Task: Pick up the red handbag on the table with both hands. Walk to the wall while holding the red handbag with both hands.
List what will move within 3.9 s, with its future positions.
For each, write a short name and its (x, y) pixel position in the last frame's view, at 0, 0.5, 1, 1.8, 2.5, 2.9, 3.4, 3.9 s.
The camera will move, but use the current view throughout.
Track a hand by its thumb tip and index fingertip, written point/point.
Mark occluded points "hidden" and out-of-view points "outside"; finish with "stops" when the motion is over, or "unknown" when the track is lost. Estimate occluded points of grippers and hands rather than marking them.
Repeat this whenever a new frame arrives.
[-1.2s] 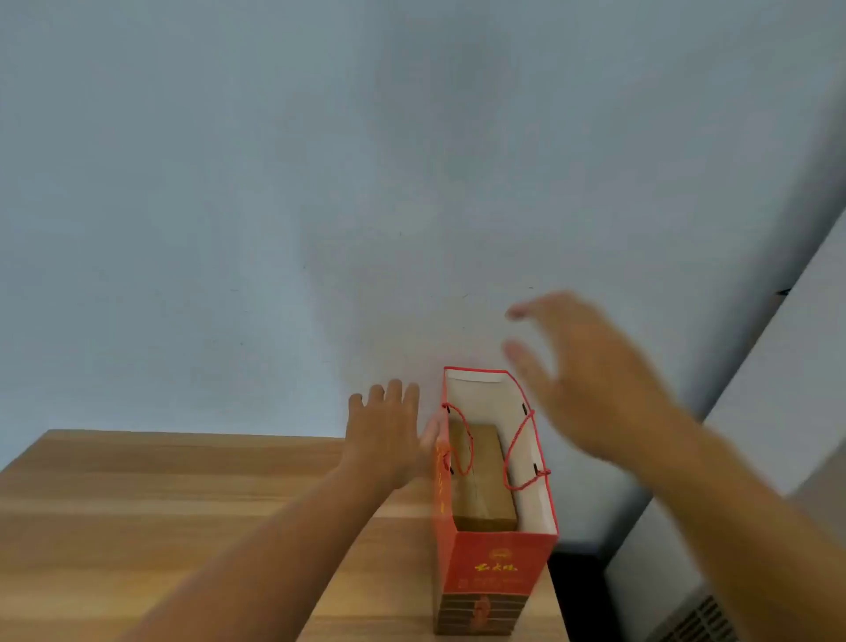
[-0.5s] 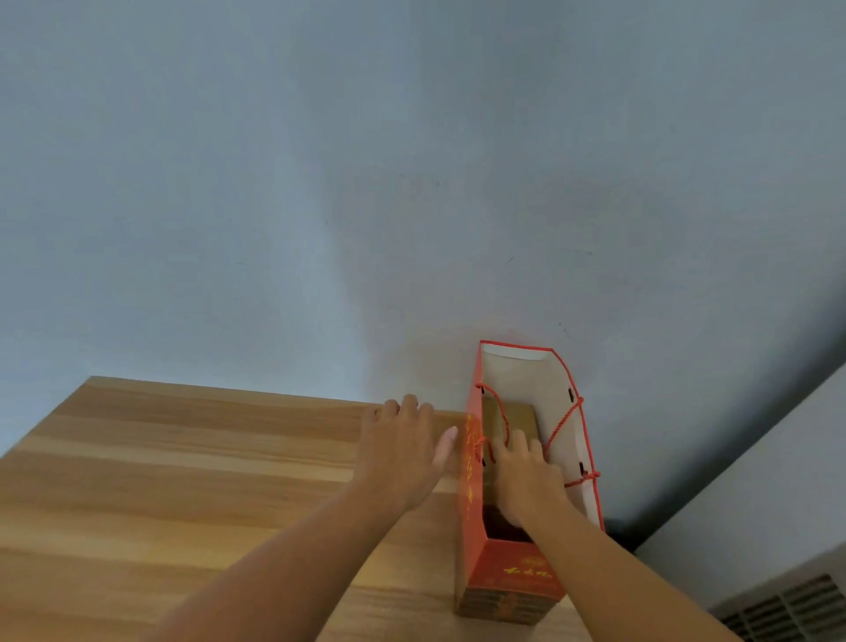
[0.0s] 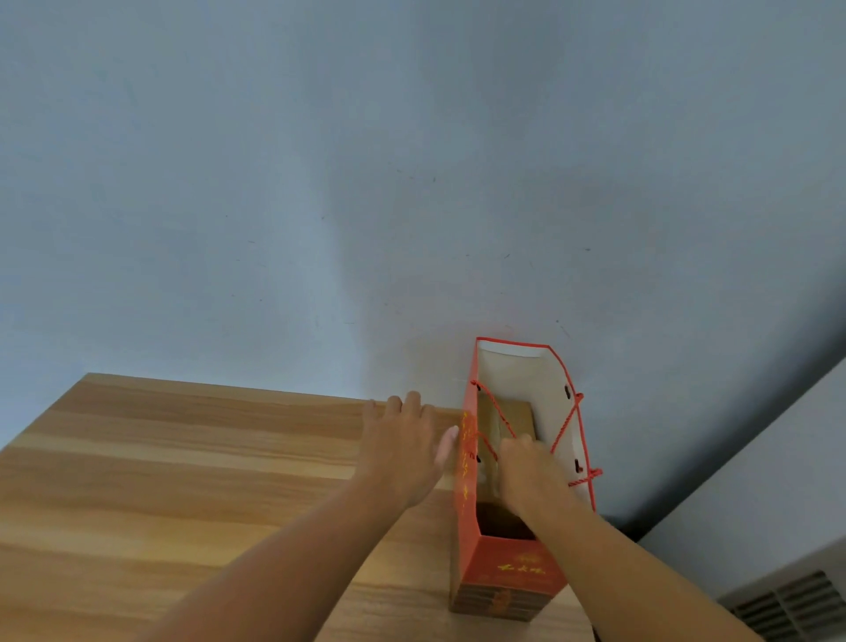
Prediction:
red paper gift bag: (518, 487) (488, 504) (410, 516) (195, 585) hidden hidden hidden outside
left hand: (454, 425)/(418, 419) (522, 413)/(480, 386) (409, 383)/(408, 382) (77, 437)/(106, 428) unknown
right hand: (518, 480)/(512, 466) (489, 361)/(491, 362) (423, 400)/(440, 402) (138, 416)/(176, 431) unknown

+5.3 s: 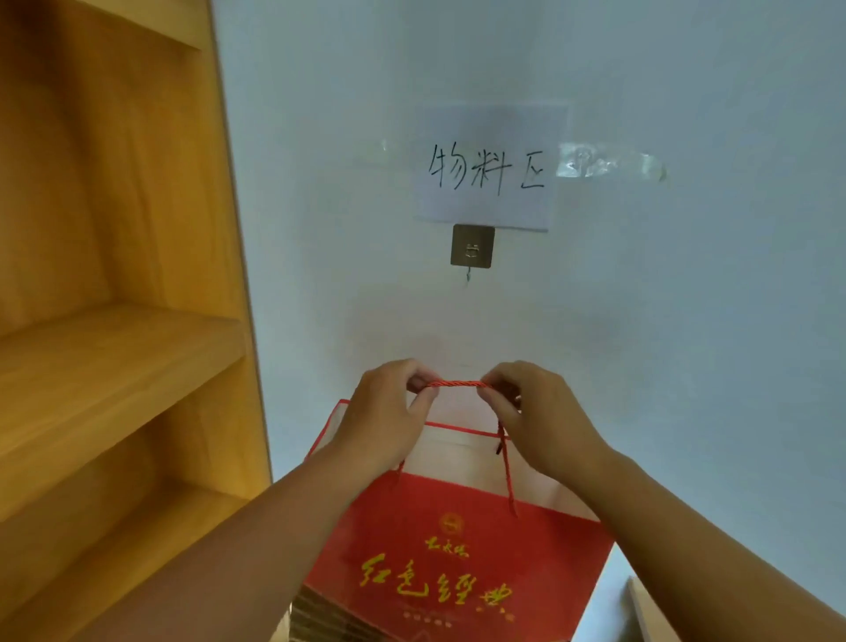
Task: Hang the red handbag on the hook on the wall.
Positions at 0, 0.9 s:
red paper gift bag: (447, 543) (442, 389)
left hand: (433, 386)/(439, 382) (447, 271)/(445, 266)
right hand: (482, 386)/(480, 392) (478, 267)/(481, 265)

